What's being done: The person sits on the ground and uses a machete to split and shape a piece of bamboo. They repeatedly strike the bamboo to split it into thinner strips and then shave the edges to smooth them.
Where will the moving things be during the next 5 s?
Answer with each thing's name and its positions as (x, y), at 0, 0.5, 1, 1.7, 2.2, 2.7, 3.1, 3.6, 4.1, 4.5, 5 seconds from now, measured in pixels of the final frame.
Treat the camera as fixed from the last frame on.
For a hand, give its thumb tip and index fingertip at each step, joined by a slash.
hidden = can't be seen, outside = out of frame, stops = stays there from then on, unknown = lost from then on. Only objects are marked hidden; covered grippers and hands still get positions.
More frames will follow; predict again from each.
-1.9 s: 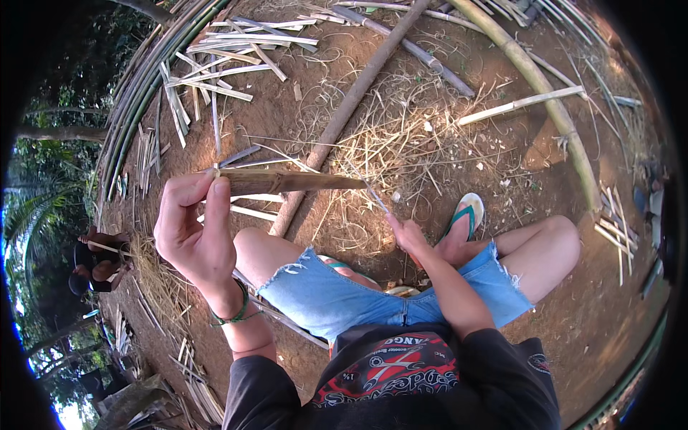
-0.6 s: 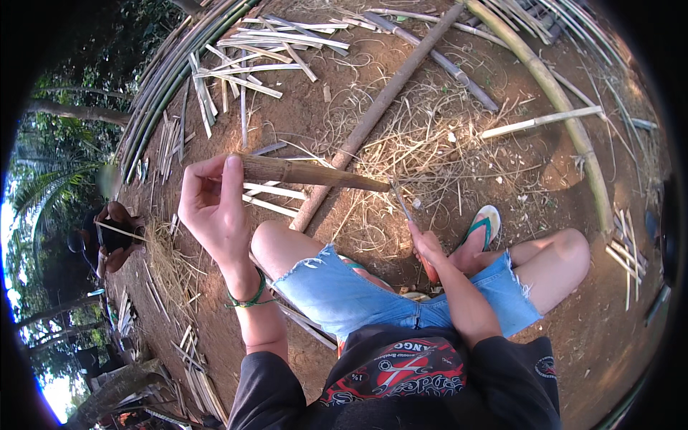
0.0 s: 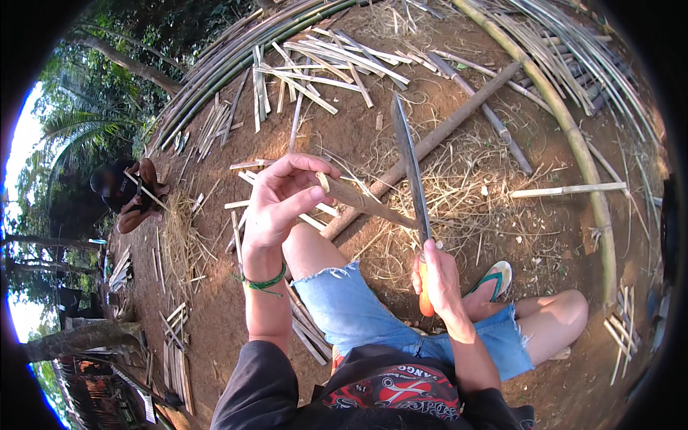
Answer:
machete with orange handle: (416, 191) (358, 211) (345, 241) (361, 266) (394, 267) (365, 277) (353, 277) (403, 253) (398, 244) (397, 239) (430, 249)
flat bamboo strip: (368, 204) (396, 234) (398, 242) (406, 259) (410, 264) (410, 266) (408, 268) (404, 271) (394, 265) (380, 252) (374, 236)
left hand: (321, 191)/(324, 168) (376, 245)/(358, 229) (382, 263)/(365, 244) (367, 283)/(338, 106) (399, 307)/(384, 154) (365, 306)/(380, 303) (362, 307)/(378, 305) (358, 308)/(369, 308) (343, 291)/(350, 291) (324, 262)/(333, 251) (307, 244)/(316, 234)
right hand: (430, 241)/(419, 271) (411, 319)/(426, 307) (410, 333)/(439, 318) (431, 346)/(451, 340) (441, 328)/(460, 343) (431, 339)/(449, 348) (423, 341)/(439, 345) (430, 290)/(443, 311) (424, 274)/(436, 296) (418, 272)/(436, 298) (436, 261)/(445, 288)

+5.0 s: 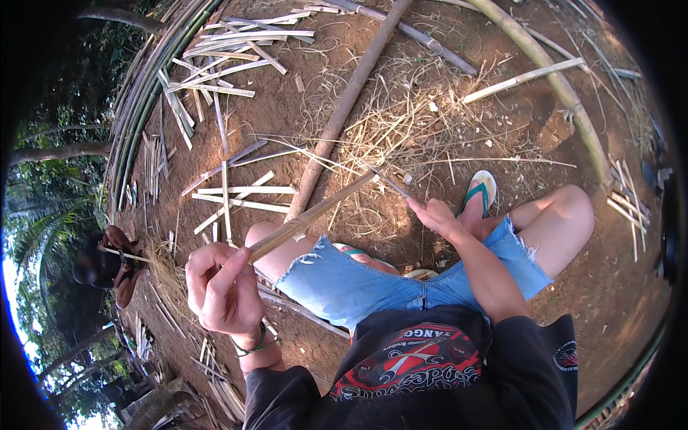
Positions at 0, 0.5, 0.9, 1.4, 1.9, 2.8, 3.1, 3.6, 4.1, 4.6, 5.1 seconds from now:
machete with orange handle: (398, 189) (400, 190) (328, 171) (280, 202) (270, 212) (252, 254) (259, 251) (276, 259) (327, 249) (319, 214) (296, 237)
flat bamboo strip: (307, 217) (300, 219) (303, 221) (331, 225) (335, 223) (334, 228) (330, 235) (347, 234) (339, 228) (333, 240) (337, 232)
left hand: (245, 257)/(240, 248) (243, 261)/(237, 248) (272, 263)/(252, 241) (316, 266)/(294, 248) (316, 268)/(300, 250) (314, 265)/(293, 256) (283, 288)/(256, 275) (198, 257)/(126, 90) (264, 229)/(183, 104) (313, 280)/(296, 273) (313, 279)/(300, 276)
right hand: (409, 199)/(430, 222) (410, 197)/(426, 224) (378, 253)/(385, 266) (366, 305)/(369, 285) (361, 305)/(369, 284) (365, 323)/(385, 293) (377, 322)/(396, 296) (389, 320)/(415, 306) (384, 288)/(407, 284) (389, 286)/(399, 299) (380, 296)/(406, 291)

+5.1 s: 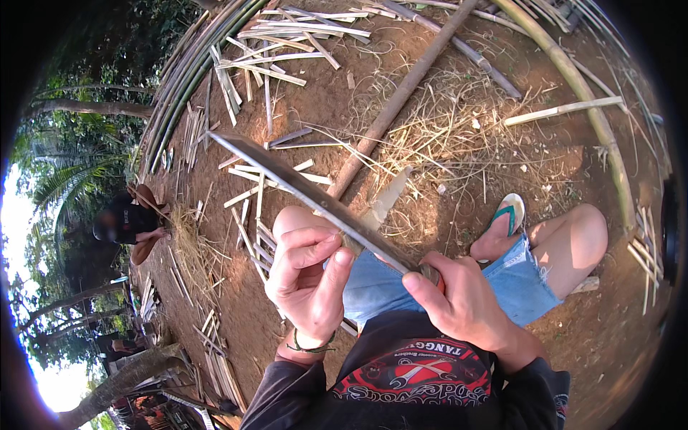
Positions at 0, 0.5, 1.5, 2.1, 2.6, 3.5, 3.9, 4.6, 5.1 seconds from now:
machete with orange handle: (335, 213) (359, 203) (356, 200) (365, 192) (356, 189) (374, 188) (372, 182) (363, 192) (377, 189)
left hand: (345, 252)/(334, 245) (347, 253)/(339, 249) (338, 250)/(329, 248) (342, 244)/(332, 241) (347, 243)/(337, 241) (338, 234)/(329, 232) (344, 236)/(334, 235) (355, 247)/(351, 246) (341, 235)/(332, 232)
right hand: (404, 281)/(427, 285) (411, 264)/(423, 265) (409, 258)/(420, 277) (404, 265)/(415, 278) (396, 264)/(408, 264) (406, 242)/(405, 277) (399, 260)/(414, 265) (404, 263)/(416, 265) (403, 255)/(408, 277)

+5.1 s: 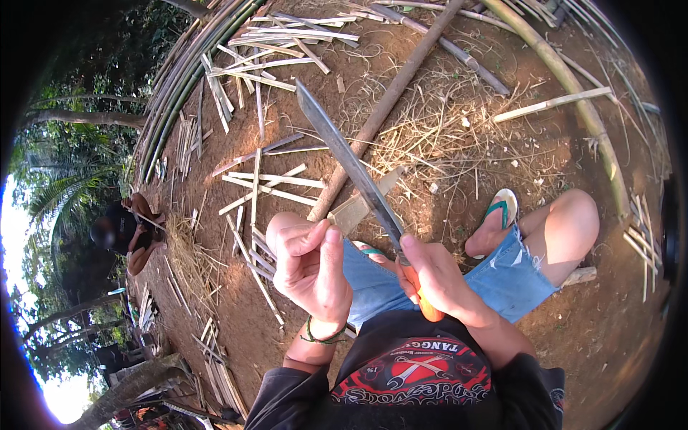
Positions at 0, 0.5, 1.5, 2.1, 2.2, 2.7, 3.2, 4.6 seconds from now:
machete with orange handle: (368, 188) (335, 193) (364, 201) (344, 196) (328, 203) (363, 191) (371, 191) (337, 240)
flat bamboo strip: (359, 205) (371, 210) (369, 208) (371, 209) (377, 208) (373, 209) (365, 213) (375, 220)
left hand: (334, 233)/(325, 229) (343, 239)/(338, 238) (343, 97)/(322, 38) (345, 234)/(335, 233) (347, 239)/(338, 239) (345, 234)/(339, 236) (347, 241)/(333, 235) (365, 279)/(346, 275)
right hand: (396, 251)/(403, 273) (393, 261)/(410, 268) (402, 246)/(408, 259) (395, 258)/(413, 272) (393, 261)/(415, 265) (401, 254)/(416, 268) (399, 245)/(408, 272) (414, 263)/(433, 261)

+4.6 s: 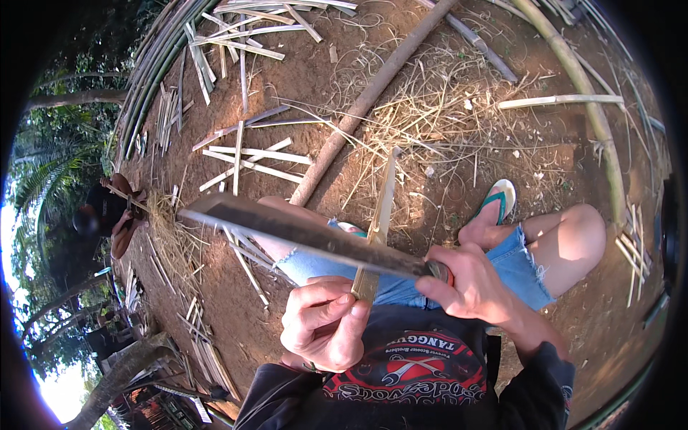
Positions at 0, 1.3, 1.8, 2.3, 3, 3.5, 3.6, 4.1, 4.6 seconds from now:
machete with orange handle: (328, 242) (324, 218) (378, 179) (368, 191) (388, 181) (384, 178) (418, 174) (419, 179) (407, 176)
flat bamboo strip: (377, 231) (355, 210) (352, 205) (347, 201) (345, 197) (346, 197) (349, 196) (300, 172) (312, 162)
left hand: (363, 298)/(343, 298) (307, 289)/(291, 280) (302, 282)/(280, 270) (296, 286)/(276, 272) (294, 287)/(280, 273) (289, 279)/(276, 265) (289, 274)/(273, 261) (195, 213)/(221, 187) (197, 178)/(241, 200)
right hand: (416, 274)/(434, 267) (400, 248)/(418, 255) (411, 217)/(428, 231) (414, 220)/(432, 238) (420, 211)/(440, 226) (420, 198)/(434, 213) (428, 187)/(444, 207) (430, 185)/(444, 213) (418, 187)/(432, 217)

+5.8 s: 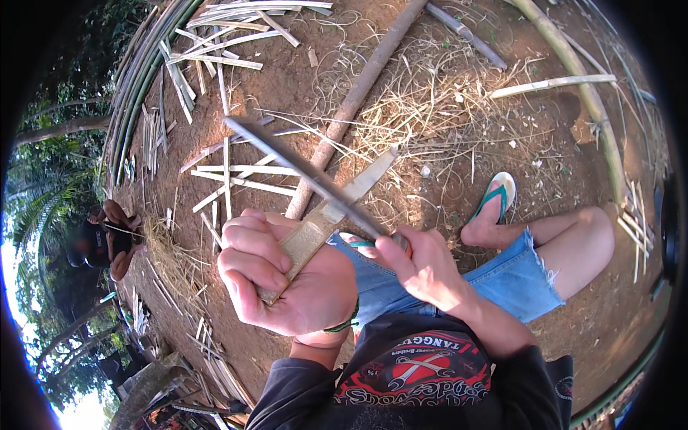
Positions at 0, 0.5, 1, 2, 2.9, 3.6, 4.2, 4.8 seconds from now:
machete with orange handle: (328, 188) (317, 201) (345, 189) (365, 180) (372, 175) (403, 178) (398, 169) (416, 178)
flat bamboo strip: (317, 226) (317, 216) (318, 220) (320, 217) (321, 209) (322, 209) (337, 206) (340, 211)
left hand: (221, 273)/(271, 288) (225, 282)/(271, 292) (222, 277)/(265, 287) (214, 279)/(260, 289) (215, 271)/(260, 281) (215, 261)/(263, 271) (223, 270)/(279, 277) (228, 271)/(283, 279)
right hand: (377, 243)/(398, 251) (376, 264)/(396, 264) (389, 241)/(408, 246) (400, 219)/(413, 234) (403, 209)/(418, 225) (415, 191)/(431, 214) (412, 193)/(424, 217) (423, 189)/(432, 213)

